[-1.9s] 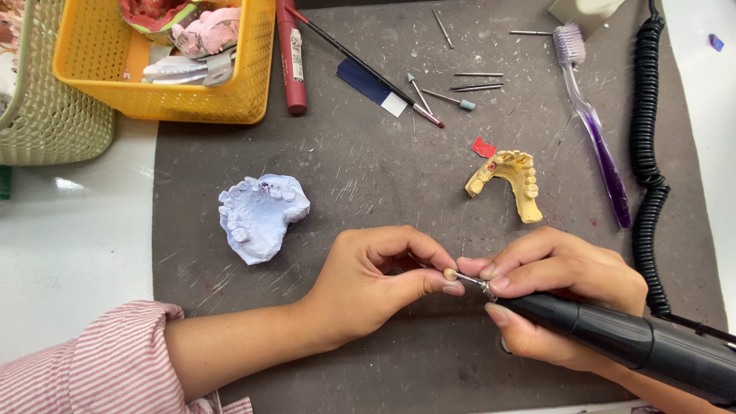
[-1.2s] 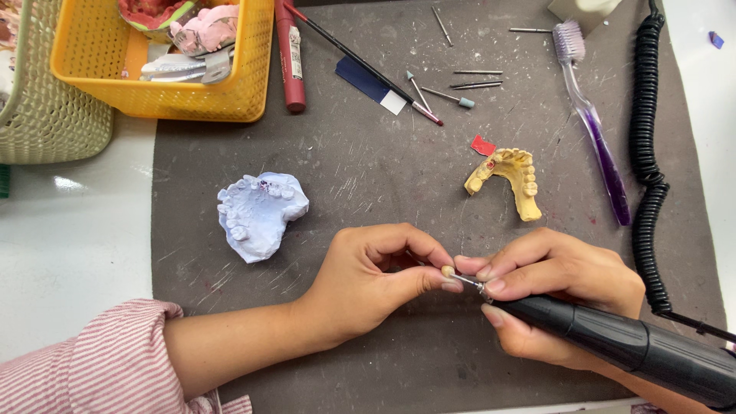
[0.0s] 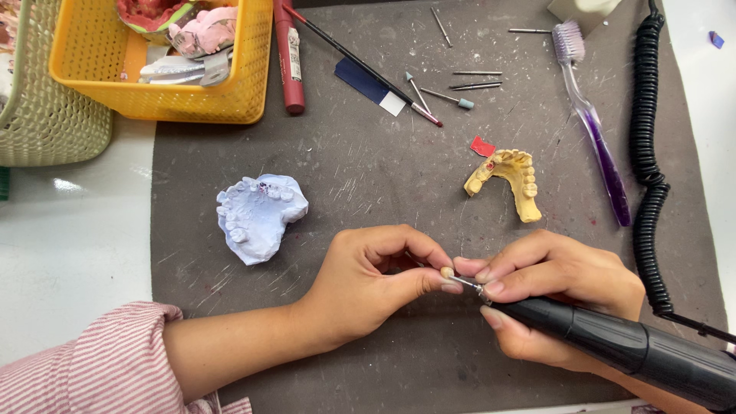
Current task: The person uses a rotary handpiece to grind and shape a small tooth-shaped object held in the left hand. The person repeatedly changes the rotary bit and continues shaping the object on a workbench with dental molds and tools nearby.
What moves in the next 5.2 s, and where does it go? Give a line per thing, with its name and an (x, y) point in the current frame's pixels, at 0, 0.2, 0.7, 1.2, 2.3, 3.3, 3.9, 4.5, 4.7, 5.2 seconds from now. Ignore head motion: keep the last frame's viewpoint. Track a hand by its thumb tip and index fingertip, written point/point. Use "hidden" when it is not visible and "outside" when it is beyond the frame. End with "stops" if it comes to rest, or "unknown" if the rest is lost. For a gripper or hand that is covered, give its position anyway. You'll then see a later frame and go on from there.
black rotary handpiece: (613, 338) (613, 339) (617, 331) (613, 338) (611, 341) (610, 339) (612, 338) (622, 315) (628, 307) (622, 312)
metal bur with blunt tip: (462, 281) (462, 281) (466, 278) (462, 277) (461, 280) (461, 280) (462, 278) (474, 265) (479, 266) (472, 267)
right hand: (486, 308)/(497, 288) (486, 306)/(496, 289) (490, 305)/(500, 287) (484, 306)/(497, 288) (484, 305)/(494, 285) (485, 304)/(495, 287) (485, 304)/(497, 286) (502, 294)/(509, 276) (511, 288)/(518, 272) (499, 293)/(509, 276)

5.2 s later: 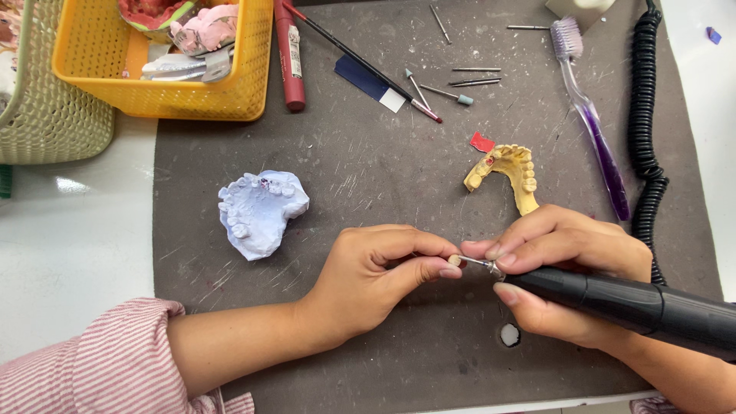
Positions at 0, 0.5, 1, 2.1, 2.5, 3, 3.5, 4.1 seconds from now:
black rotary handpiece: (621, 301) (613, 306) (611, 308) (609, 310) (619, 296) (652, 238) (664, 229) (646, 276)
metal bur with blunt tip: (473, 260) (468, 263) (466, 261) (465, 261) (471, 260) (504, 201) (514, 187) (479, 268)
left hand: (442, 269)/(452, 261) (440, 268)/(450, 259) (439, 267)/(448, 259) (440, 267)/(448, 257) (441, 266)/(449, 255) (442, 267)/(452, 257) (443, 263)/(461, 254) (441, 256)/(465, 242)
right hand: (499, 286)/(509, 268) (489, 286)/(501, 268) (486, 286)/(497, 267) (483, 286)/(496, 268) (500, 283)/(507, 264) (544, 224)/(543, 206) (557, 209)/(555, 189) (515, 282)/(512, 264)

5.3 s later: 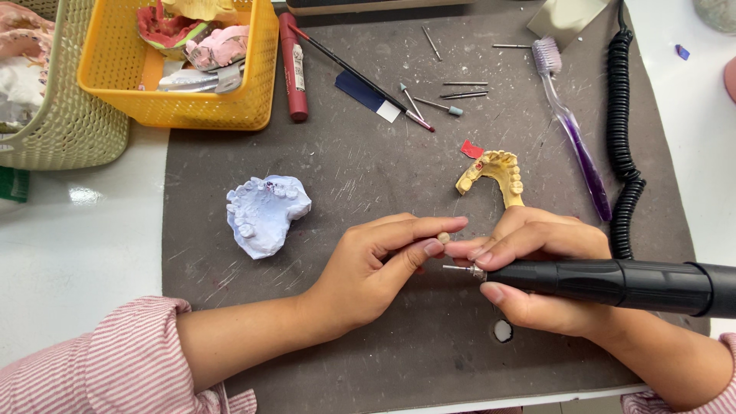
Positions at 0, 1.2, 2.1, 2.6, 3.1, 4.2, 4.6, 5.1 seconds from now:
black rotary handpiece: (605, 282) (680, 217) outside outside outside outside outside outside
small tooth-shaped crown: (443, 238) (435, 215) hidden hidden (446, 253) (420, 204) stops
metal bur with blunt tip: (455, 267) (493, 222) (536, 97) (566, 9) hidden hidden hidden hidden
left hand: (434, 249)/(459, 222) (425, 233)/(453, 217) (429, 250)/(446, 249) (440, 264)/(458, 258) (444, 275)/(461, 269) (409, 227)/(418, 200) (415, 256)/(449, 228) outside
right hand: (488, 286)/(491, 268) (596, 196)/(530, 208) outside outside outside outside outside unknown

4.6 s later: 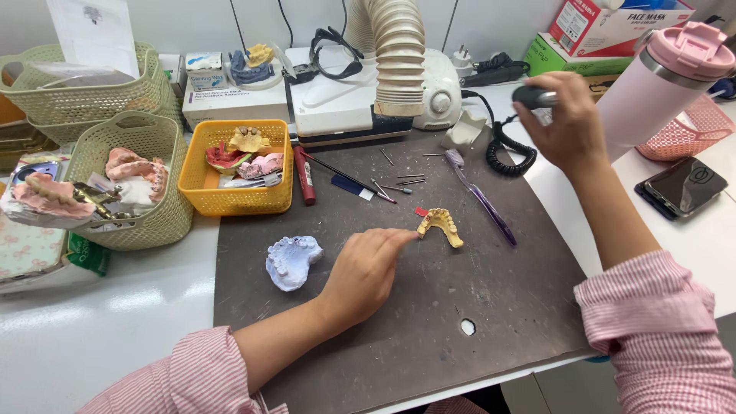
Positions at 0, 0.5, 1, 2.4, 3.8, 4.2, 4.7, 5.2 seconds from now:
black rotary handpiece: (536, 98) (625, 206) (645, 310) (579, 309) (489, 233) (482, 228) (478, 226) (478, 222)
metal bur with blunt tip: hidden hidden outside hidden (399, 175) stops
metal bur with pointed tip: (432, 154) (432, 154) (432, 154) (432, 154) (542, 69) (533, 150) (521, 166) (517, 169)
left hand: (396, 259)/(411, 236) (583, 329)/(569, 245) (611, 409)/(586, 396) (564, 370)/(542, 374) (504, 259)/(488, 241) (502, 248)/(480, 236) (503, 248)/(478, 243) (501, 243)/(477, 242)
right hand: (516, 102)/(529, 81) (628, 211)/(613, 209) (697, 361)/(674, 351) (430, 139)/(431, 136) (545, 84)/(528, 77) (550, 159)/(538, 146) (531, 178)/(520, 160) (527, 177)/(519, 162)

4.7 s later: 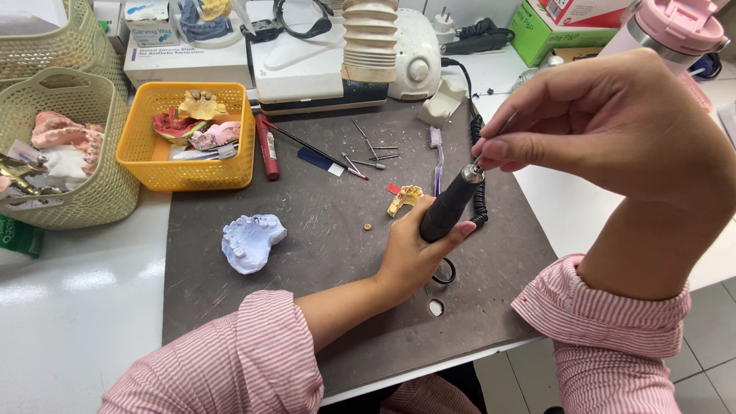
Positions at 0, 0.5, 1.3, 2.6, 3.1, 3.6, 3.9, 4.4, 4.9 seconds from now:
black rotary handpiece: (449, 206) (448, 201) (443, 196) (461, 222) (467, 221) (452, 214) (441, 200) (511, 190) (468, 163)
metal bur with pointed tip: (492, 140) (487, 144) hidden (473, 143) (494, 148) (466, 135) (444, 112) (526, 90) (381, 88)
left hand: (472, 229)/(448, 223) (470, 224)/(447, 222) (465, 219)/(443, 220) (492, 266)/(466, 283) (490, 270)/(469, 283) (483, 254)/(464, 271) (479, 228)/(459, 252) (514, 243)/(505, 198) (490, 181)/(472, 157)
right hand: (501, 154)/(490, 134) (497, 154)/(490, 135) (478, 153)/(462, 130) (424, 55)/(423, 34) (399, 47)/(415, 83) (444, 41)/(449, 66) (492, 107)/(445, 154) (508, 217)/(494, 169) (519, 289)/(485, 267)

